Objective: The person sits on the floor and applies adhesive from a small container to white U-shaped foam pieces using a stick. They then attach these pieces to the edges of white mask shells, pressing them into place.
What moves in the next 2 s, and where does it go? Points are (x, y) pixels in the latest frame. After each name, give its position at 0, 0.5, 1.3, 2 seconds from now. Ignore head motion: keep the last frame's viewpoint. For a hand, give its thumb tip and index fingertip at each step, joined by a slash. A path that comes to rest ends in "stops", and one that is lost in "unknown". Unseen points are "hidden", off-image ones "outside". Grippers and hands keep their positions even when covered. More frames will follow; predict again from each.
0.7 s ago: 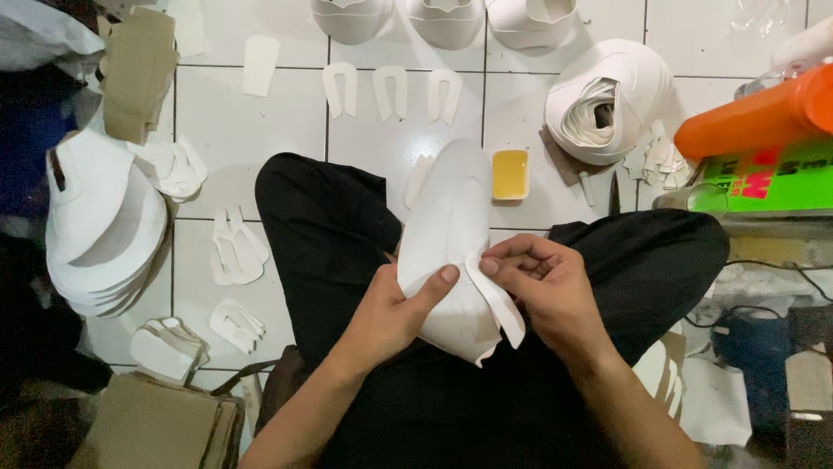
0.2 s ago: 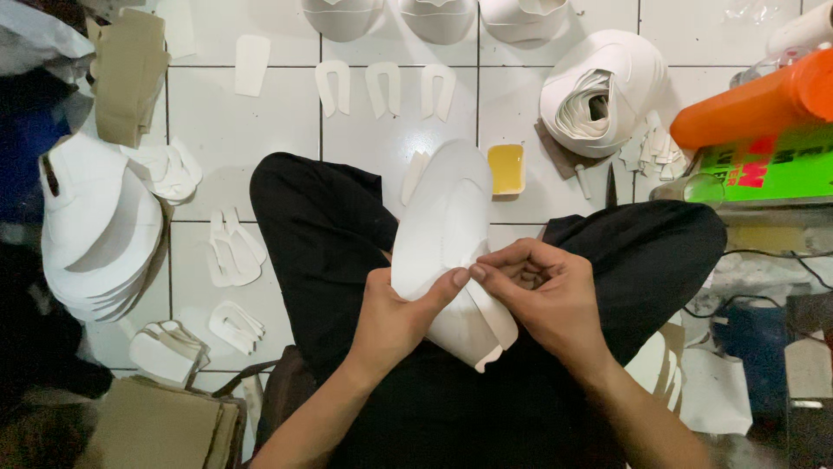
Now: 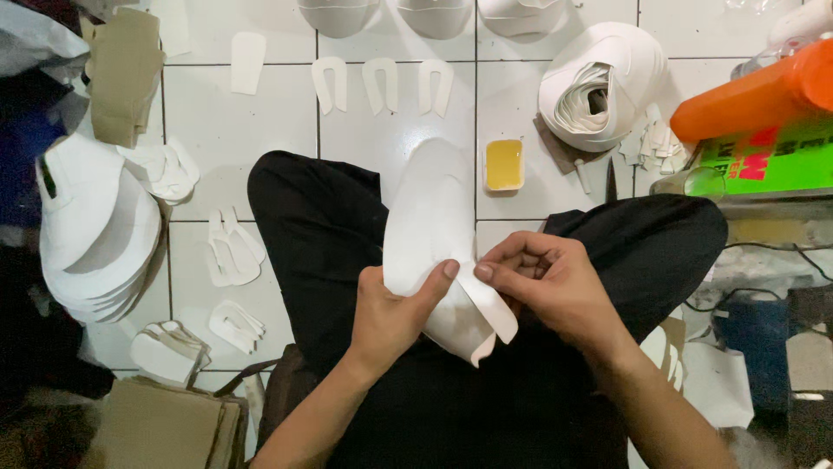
white mask shell: (433, 245) (430, 238) (426, 232) (400, 220)
white U-shaped foam piece: (478, 289) (473, 287) (472, 274) (454, 266)
left hand: (456, 261)/(429, 305) (454, 250)/(431, 301) (471, 251)/(436, 262) (448, 240)/(414, 254)
right hand: (480, 273)/(485, 264) (479, 281)/(481, 271) (484, 290)/(480, 277) (474, 296)/(471, 306)

